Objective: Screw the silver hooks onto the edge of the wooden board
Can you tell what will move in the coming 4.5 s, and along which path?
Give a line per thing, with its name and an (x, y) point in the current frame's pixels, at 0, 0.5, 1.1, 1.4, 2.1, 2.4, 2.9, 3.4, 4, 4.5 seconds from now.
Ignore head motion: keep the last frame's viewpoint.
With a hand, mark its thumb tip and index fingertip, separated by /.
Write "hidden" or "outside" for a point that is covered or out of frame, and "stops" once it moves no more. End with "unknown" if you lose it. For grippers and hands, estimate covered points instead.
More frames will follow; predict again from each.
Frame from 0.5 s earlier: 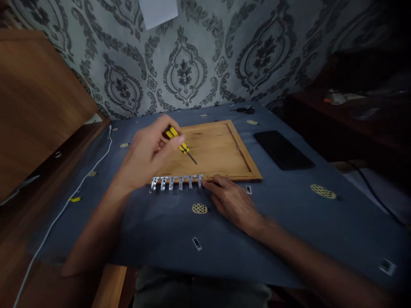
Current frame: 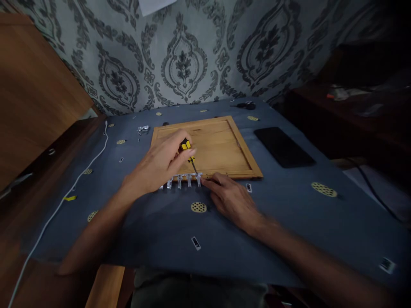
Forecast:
yellow and black screwdriver: (190, 157) (191, 156) (193, 155) (196, 155) (191, 152) (193, 150) (196, 149) stops
left hand: (194, 150)/(189, 152) (196, 151)/(192, 152) (193, 153)/(196, 144) (200, 150)/(200, 143) (196, 142)/(198, 133) (198, 139)/(192, 129) (198, 141)/(202, 132) (198, 140)/(205, 129) (199, 142)/(205, 135) (197, 140)/(204, 133)

